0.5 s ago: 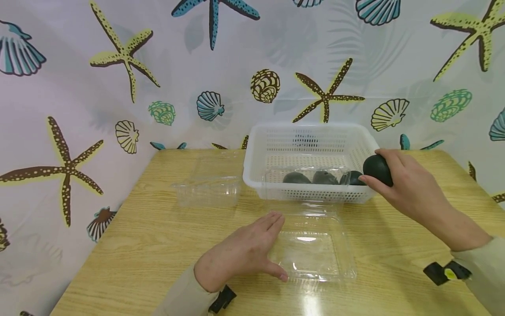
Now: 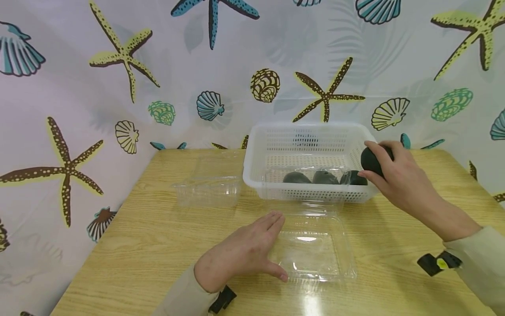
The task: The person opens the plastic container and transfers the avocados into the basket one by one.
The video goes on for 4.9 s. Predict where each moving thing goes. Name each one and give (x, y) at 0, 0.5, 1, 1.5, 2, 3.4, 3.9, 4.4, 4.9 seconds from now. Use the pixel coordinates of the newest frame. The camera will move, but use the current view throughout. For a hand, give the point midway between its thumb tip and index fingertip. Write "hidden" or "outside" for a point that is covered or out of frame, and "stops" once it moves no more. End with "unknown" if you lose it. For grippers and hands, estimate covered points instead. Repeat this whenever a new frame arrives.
dark green avocado: (376, 161) (371, 156) (359, 157) (348, 157) (340, 157) (329, 165) (328, 167) (329, 168) (332, 168)
right hand: (359, 161) (361, 153) (352, 154) (341, 154) (333, 153) (321, 158) (322, 162) (327, 155) (338, 152)

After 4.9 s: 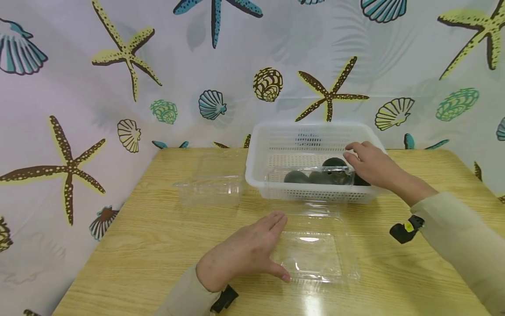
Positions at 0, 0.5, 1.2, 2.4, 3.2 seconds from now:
right hand: (341, 152) (354, 157) (357, 182) (329, 242) unknown

